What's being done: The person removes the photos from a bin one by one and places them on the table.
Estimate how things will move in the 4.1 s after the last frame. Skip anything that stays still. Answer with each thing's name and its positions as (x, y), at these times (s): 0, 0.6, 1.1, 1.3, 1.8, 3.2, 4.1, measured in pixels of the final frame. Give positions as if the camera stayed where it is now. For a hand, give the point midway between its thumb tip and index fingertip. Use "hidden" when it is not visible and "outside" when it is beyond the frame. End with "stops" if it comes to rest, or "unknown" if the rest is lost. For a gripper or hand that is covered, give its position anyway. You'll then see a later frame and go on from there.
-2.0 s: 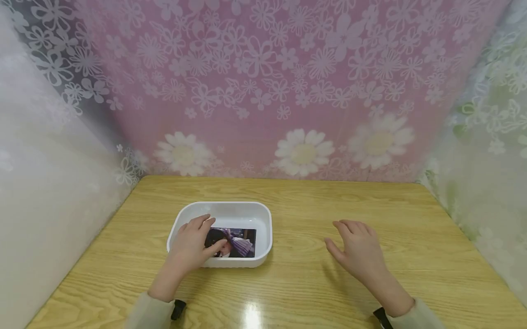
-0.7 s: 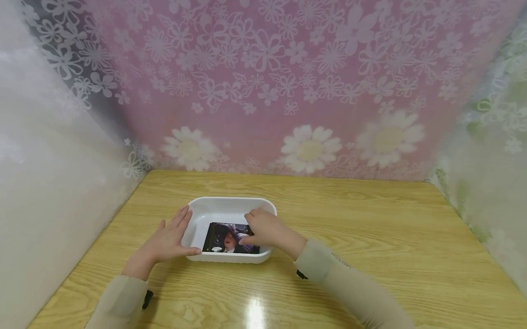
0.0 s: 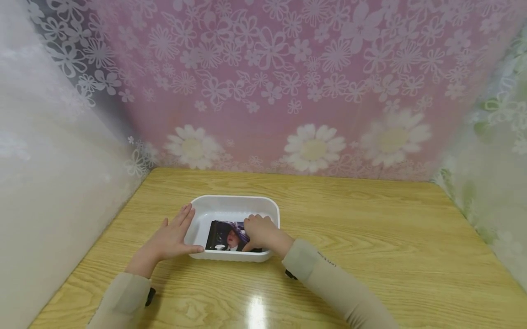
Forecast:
photo of a woman in a purple hat: (235, 238) (234, 235) (233, 234) (234, 234) (254, 197) (304, 213) (304, 218)
right hand: (251, 241) (253, 228) (252, 219) (253, 218) (283, 196) (326, 226) (325, 223)

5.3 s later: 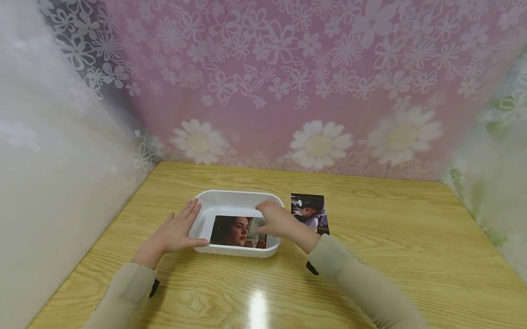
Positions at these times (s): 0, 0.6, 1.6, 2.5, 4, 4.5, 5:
close-up photo of a woman's face: (239, 231) (239, 231) (238, 229) (238, 229) (329, 197) (363, 212) (361, 219)
right hand: (260, 219) (256, 235) (254, 220) (255, 215) (351, 207) (384, 222) (385, 231)

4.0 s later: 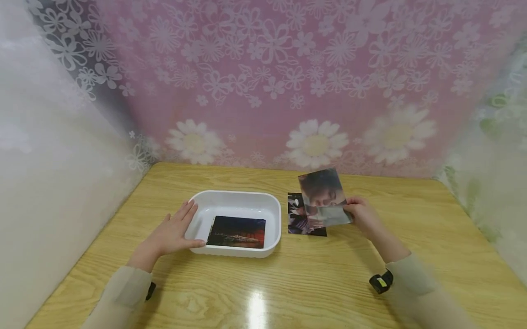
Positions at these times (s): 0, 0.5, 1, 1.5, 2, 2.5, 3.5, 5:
close-up photo of a woman's face: (324, 196) (359, 211) (357, 218) stops
right hand: (347, 205) (379, 220) (381, 229) (380, 229) (363, 215) (312, 209) (246, 226) (248, 233)

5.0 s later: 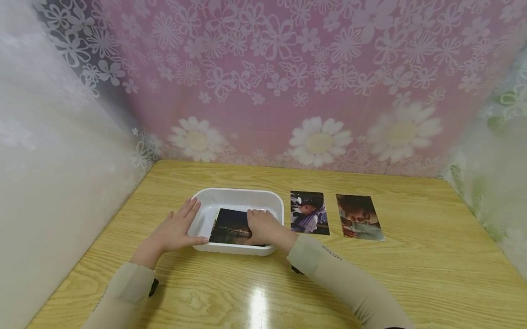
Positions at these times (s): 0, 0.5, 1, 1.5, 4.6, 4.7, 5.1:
dark photo of a ship at dusk: (239, 228) (239, 226) (240, 223) (245, 226) (412, 221) stops
right hand: (251, 231) (250, 223) (253, 211) (259, 209) (429, 229) (429, 229) (423, 214)

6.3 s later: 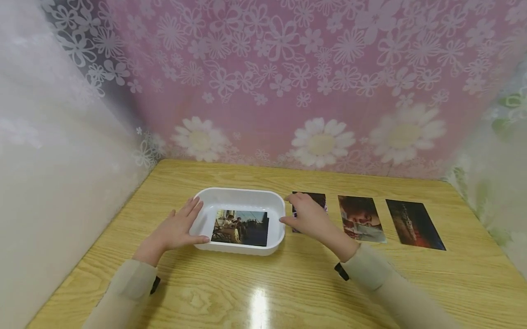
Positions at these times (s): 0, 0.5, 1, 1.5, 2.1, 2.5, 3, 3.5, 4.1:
photo of people on a ship deck: (240, 228) (240, 228) (240, 228) (241, 227) (239, 225) (239, 224) (240, 225) (249, 204) (309, 228)
right hand: (288, 210) (258, 223) (255, 228) (258, 230) (259, 222) (259, 214) (262, 211) (279, 206) (336, 245)

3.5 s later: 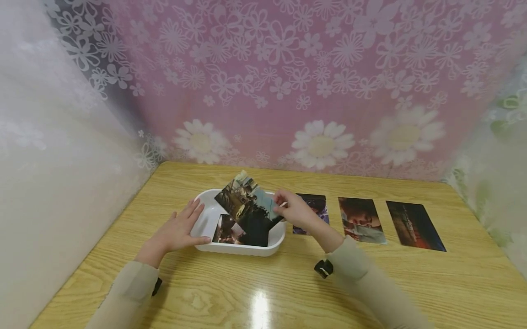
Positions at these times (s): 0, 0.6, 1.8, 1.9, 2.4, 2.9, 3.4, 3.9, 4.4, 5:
photo of people on a ship deck: (249, 206) (309, 229) (318, 270) stops
right hand: (279, 207) (336, 245) (339, 280) (338, 281) (336, 281) (324, 253) (282, 230) (259, 229) stops

